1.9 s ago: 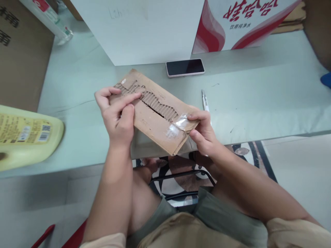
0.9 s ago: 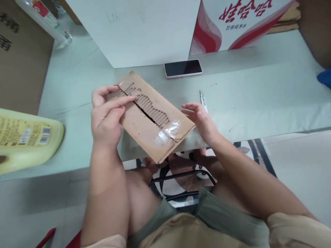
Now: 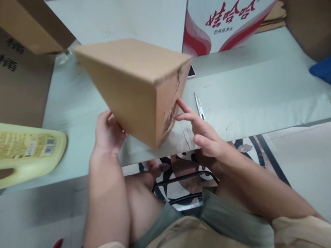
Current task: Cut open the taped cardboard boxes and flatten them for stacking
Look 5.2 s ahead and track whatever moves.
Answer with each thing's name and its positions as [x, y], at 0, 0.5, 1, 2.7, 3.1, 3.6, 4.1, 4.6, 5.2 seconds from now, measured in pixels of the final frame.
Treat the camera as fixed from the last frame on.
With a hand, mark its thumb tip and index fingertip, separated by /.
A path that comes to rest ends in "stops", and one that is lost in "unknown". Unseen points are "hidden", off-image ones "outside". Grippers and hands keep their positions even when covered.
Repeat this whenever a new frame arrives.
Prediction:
small brown cardboard box with torn seam: [140, 86] [165, 110] [158, 116] [160, 114] [159, 114] [159, 114] [159, 114] stops
white utility knife: [200, 108] [200, 108] [200, 108] [229, 131] [218, 149] [205, 157] [203, 155] [214, 160] [219, 158]
left hand: [113, 108]/[125, 114] [145, 122]/[145, 128] [159, 140]/[168, 124] [158, 135]/[171, 129] [158, 136]/[170, 130] [159, 136]/[171, 130] [160, 136]/[170, 131] [162, 138]/[173, 132] [162, 138]/[173, 131]
right hand: [191, 140]/[173, 120] [193, 124]/[182, 120] [182, 133]/[171, 125] [226, 129]/[196, 121] [188, 140]/[188, 138] [185, 141]/[187, 148] [184, 139]/[183, 143] [191, 141]/[194, 151] [196, 142]/[195, 150]

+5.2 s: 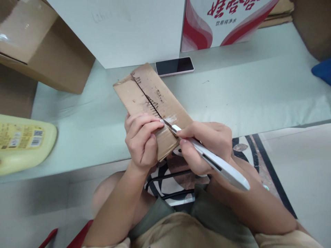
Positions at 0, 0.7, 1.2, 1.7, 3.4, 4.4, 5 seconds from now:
small brown cardboard box with torn seam: [153, 109] [153, 109] [154, 109] [155, 108] [149, 94] [148, 97] [143, 119]
white utility knife: [209, 157] [208, 157] [239, 177] [226, 111] hidden hidden hidden
left hand: [152, 134]/[165, 127] [152, 133]/[165, 128] [151, 134]/[164, 128] [150, 133]/[163, 128] [135, 119]/[134, 114] [105, 127]/[103, 133] unknown
right hand: [186, 140]/[185, 148] [183, 140]/[183, 148] [200, 143]/[193, 151] [205, 103]/[207, 92] [169, 120]/[171, 107] [195, 91]/[192, 102] [197, 97]/[196, 106]

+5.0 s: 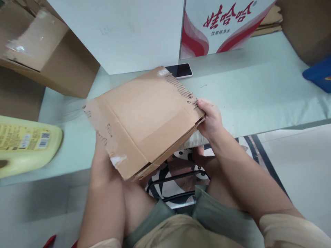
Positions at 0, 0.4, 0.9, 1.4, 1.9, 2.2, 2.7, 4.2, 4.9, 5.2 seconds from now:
small brown cardboard box with torn seam: [146, 121] [136, 110] [133, 100] [137, 97] [157, 126] [160, 130] [154, 118] outside hidden hidden
right hand: [196, 99]/[194, 108] [197, 93]/[194, 106] [187, 100]/[188, 103] [204, 89]/[201, 95] [191, 103]/[194, 101] [187, 108]/[185, 107] [200, 92]/[202, 87] [300, 37]/[304, 34] [130, 97]/[121, 89] [57, 90]/[38, 86]

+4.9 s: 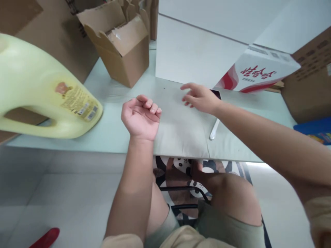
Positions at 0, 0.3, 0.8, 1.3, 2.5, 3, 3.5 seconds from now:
brown cardboard box with clear tape: [122, 47] [122, 47] [147, 73] [185, 114] [191, 118] stops
left hand: [136, 93]/[143, 100] [117, 93]/[125, 100] [103, 96]/[114, 104] [139, 86]/[144, 81] [175, 99]/[181, 97] [172, 102]/[179, 96] [173, 98]/[180, 96]
right hand: [183, 100]/[180, 92] [130, 74]/[116, 66] [162, 83]/[166, 76] [229, 137]/[227, 142] [235, 138]/[235, 125] [227, 175]/[223, 179] [224, 178]/[218, 183]

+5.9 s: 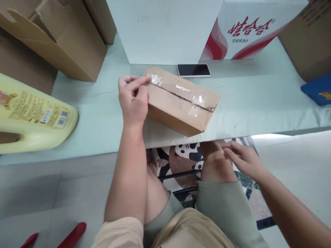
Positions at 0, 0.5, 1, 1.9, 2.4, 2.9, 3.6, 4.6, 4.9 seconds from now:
white utility knife: [211, 94] [211, 94] [211, 94] [211, 94] [211, 94] [213, 125] [213, 158] [213, 147] [208, 144]
brown cardboard box with clear tape: [179, 101] [174, 69] [170, 106] [166, 115] [167, 116] [168, 112] [167, 114] stops
left hand: [142, 83]/[148, 78] [125, 84]/[141, 95] unknown
right hand: [222, 148]/[225, 152] [188, 132]/[194, 101] [183, 129]/[182, 112] unknown

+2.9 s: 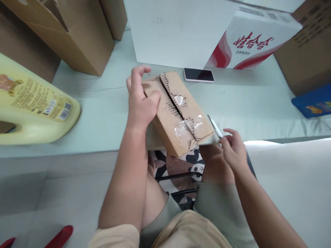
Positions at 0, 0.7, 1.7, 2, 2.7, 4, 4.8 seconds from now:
white utility knife: [216, 128] [228, 158] [223, 148] [219, 145] [247, 158] [219, 110] [219, 110]
brown cardboard box with clear tape: [177, 112] [177, 114] [176, 113] [177, 113] [178, 114] [183, 104] [198, 101]
left hand: [157, 90]/[151, 71] [179, 122]/[185, 109] [179, 124]/[187, 109] [179, 123]/[187, 109] [180, 123]/[186, 109] [182, 89]/[171, 78] [168, 84]/[175, 90]
right hand: [221, 137]/[221, 132] [227, 172]/[222, 161] [230, 154]/[221, 145] [222, 150]/[213, 142] [252, 160]/[241, 151] [208, 127]/[202, 112] [228, 118]/[214, 107]

